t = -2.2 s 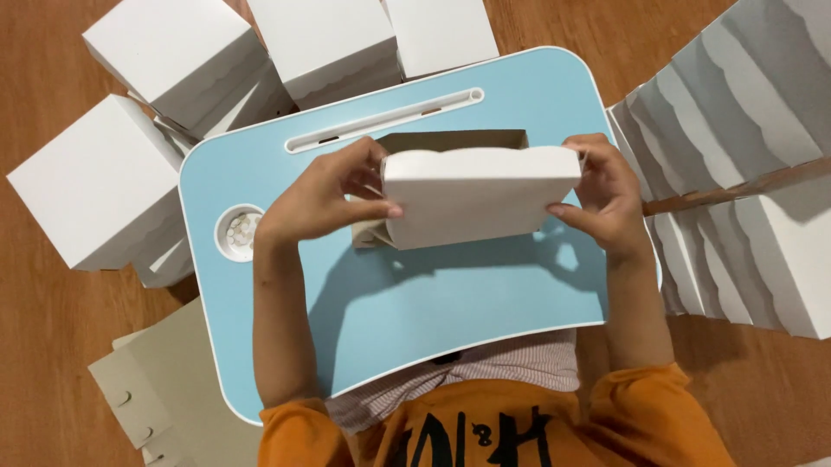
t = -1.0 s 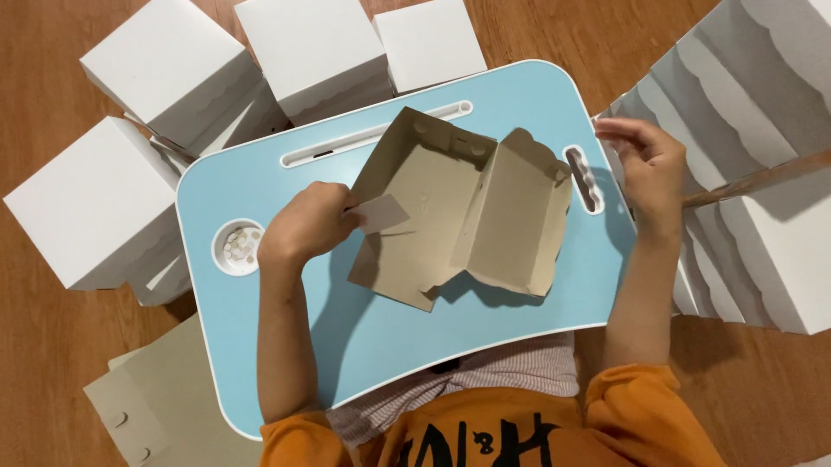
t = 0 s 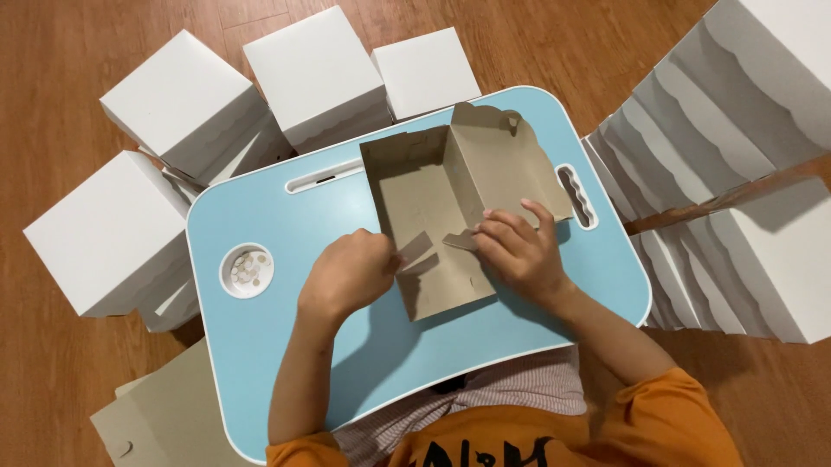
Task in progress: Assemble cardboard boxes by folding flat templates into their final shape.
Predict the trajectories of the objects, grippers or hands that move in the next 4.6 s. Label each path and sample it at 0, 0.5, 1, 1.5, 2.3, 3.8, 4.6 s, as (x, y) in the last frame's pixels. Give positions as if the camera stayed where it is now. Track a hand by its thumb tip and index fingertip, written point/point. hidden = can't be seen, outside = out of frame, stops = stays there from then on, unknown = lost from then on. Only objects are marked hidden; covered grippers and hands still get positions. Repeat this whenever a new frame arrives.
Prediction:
white cardboard box with scalloped lid: (457, 205) (462, 197) (472, 186) (487, 176) (469, 177) (448, 186) (454, 185)
left hand: (379, 262)/(374, 278) (393, 245)/(383, 266) (438, 273)/(438, 262) (457, 266)/(467, 252) (431, 268)/(442, 259) (472, 272)/(463, 250) (464, 265)/(469, 259)
right hand: (473, 242)/(474, 241) (437, 297)/(436, 295) (454, 285)/(457, 290) (474, 271)/(478, 280) (474, 248)/(478, 250) (467, 253)/(479, 254) (493, 243)/(475, 245)

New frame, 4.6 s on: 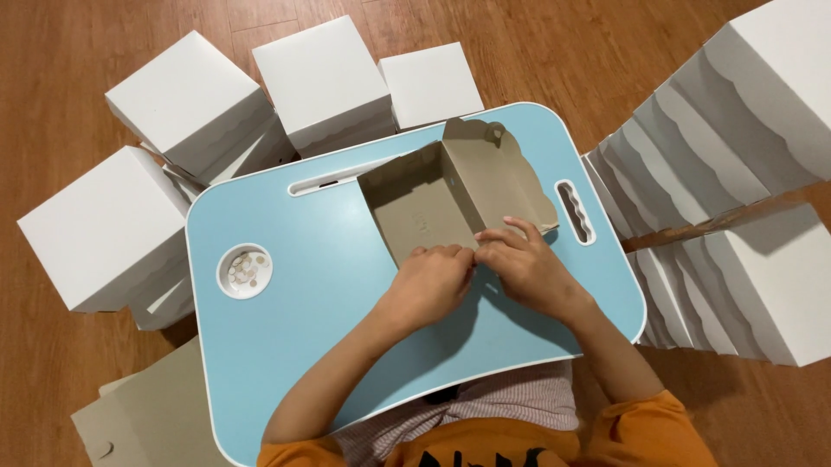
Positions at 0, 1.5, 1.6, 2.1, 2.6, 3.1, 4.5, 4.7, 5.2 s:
white cardboard box with scalloped lid: (454, 195) (457, 250) (456, 252) (462, 288) (464, 332) (463, 331) outside outside outside
left hand: (461, 274)/(466, 268) (395, 176)/(386, 159) (389, 177)/(377, 165) (372, 234)/(380, 221) (388, 373)/(407, 366) (408, 398)/(413, 374) (768, 345)/(716, 246) outside/(810, 232) (771, 307)/(757, 230)
right hand: (490, 253)/(473, 255) (538, 172)/(536, 161) (530, 167)/(539, 161) (559, 224)/(543, 213) (545, 362)/(530, 352) (544, 368)/(531, 354) (683, 434)/(815, 430) (779, 421)/outside (800, 373)/outside

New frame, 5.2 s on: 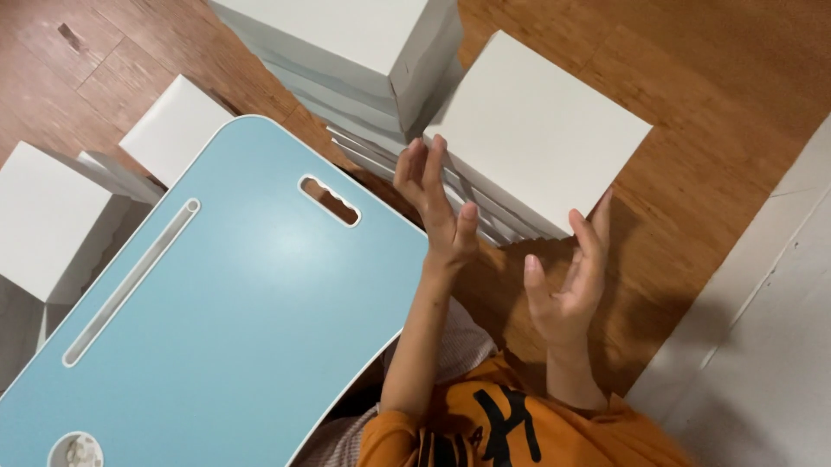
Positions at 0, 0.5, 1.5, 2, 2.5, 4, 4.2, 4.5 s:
flat brown and white box template: outside outside outside outside outside (168, 344) (199, 313) (205, 294)
left hand: (476, 210)/(436, 140) (327, 328)/(281, 300) outside outside outside (299, 401)/(325, 354) (259, 393)/(292, 349) (252, 316)/(236, 279)
right hand: (532, 252)/(577, 207) (362, 330)/(360, 300) outside outside outside (390, 274)/(378, 253) (386, 255)/(364, 239) (372, 380)/(315, 357)

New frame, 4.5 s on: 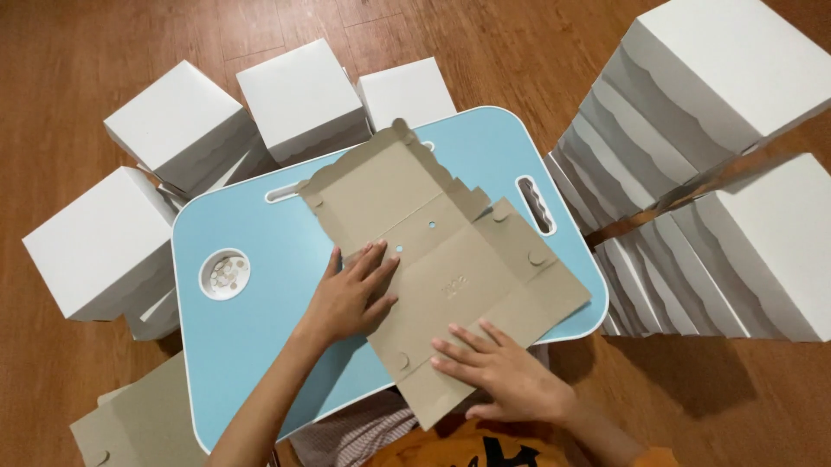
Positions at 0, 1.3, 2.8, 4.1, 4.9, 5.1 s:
flat brown and white box template: (441, 266) (436, 242) (406, 250) (380, 237) (396, 250) (402, 253)
left hand: (397, 296)/(399, 259) (383, 281)/(361, 243) (376, 308)/(369, 298) (376, 294)/(377, 292) (335, 274)/(338, 230) (343, 272)/(344, 226)
right hand: (471, 415)/(435, 363) (441, 363)/(422, 311) (429, 254)/(445, 250) (410, 268)/(392, 228) (398, 278)/(393, 257) (402, 274)/(382, 262)

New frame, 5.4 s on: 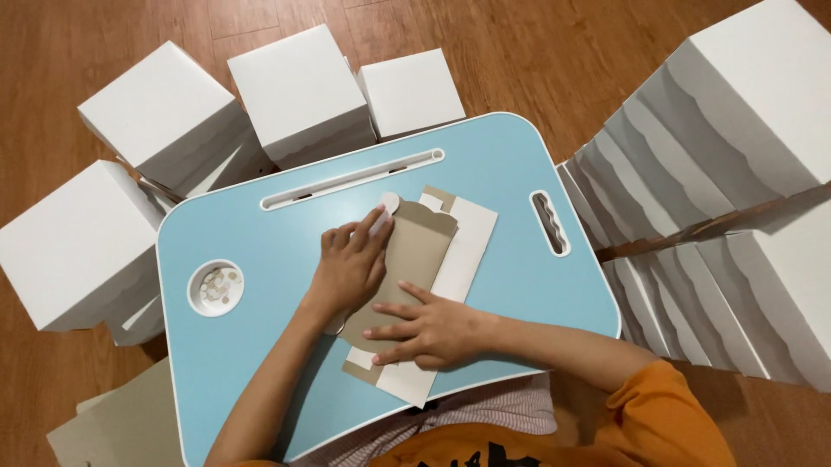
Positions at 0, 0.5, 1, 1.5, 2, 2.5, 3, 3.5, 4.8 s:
flat brown and white box template: (413, 292) (416, 291) (420, 287) (417, 296) (396, 261) (352, 267) (374, 270) (387, 261) (368, 256)
left hand: (380, 253)/(391, 221) (452, 236)/(437, 189) (440, 234)/(433, 193) (449, 201)/(427, 164) (338, 252)/(324, 195) (228, 274)/(222, 219) (437, 355)/(432, 299) (435, 346)/(428, 299) (426, 276)/(424, 237)
right hand: (412, 351)/(372, 362) (400, 381)/(362, 352) (394, 357)/(378, 312) (380, 422)/(366, 375) (408, 411)/(387, 376) (466, 326)/(389, 307) (507, 301)/(502, 302) (528, 319)/(515, 308) (440, 268)/(427, 235)

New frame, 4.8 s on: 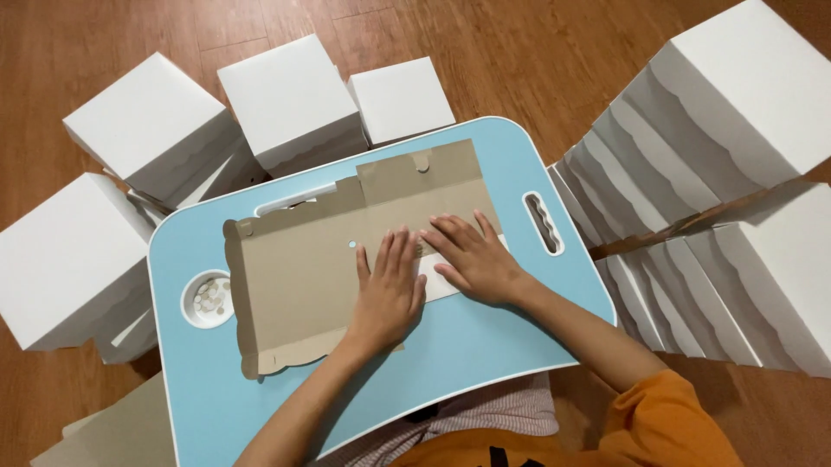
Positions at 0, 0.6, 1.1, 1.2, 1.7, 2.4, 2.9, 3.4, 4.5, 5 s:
flat brown and white box template: (364, 257) (369, 258) (385, 254) (386, 253) (385, 250) (415, 249) (414, 250) (421, 247) (435, 293) (438, 287)
left hand: (422, 274)/(419, 237) (406, 365)/(389, 270) (363, 313)/(363, 285) (362, 310)/(360, 283) (320, 353)/(321, 317) (321, 317)/(331, 271) (273, 356)/(277, 331) (278, 296)/(272, 288) (364, 190)/(338, 166) (402, 182)/(360, 152)
right hand: (436, 267)/(422, 235) (380, 296)/(357, 265) (401, 298)/(371, 278) (395, 327)/(361, 309) (392, 345)/(356, 323) (386, 354)/(349, 321) (386, 352)/(349, 321) (400, 344)/(364, 312) (410, 371)/(371, 328) (461, 180)/(472, 153)

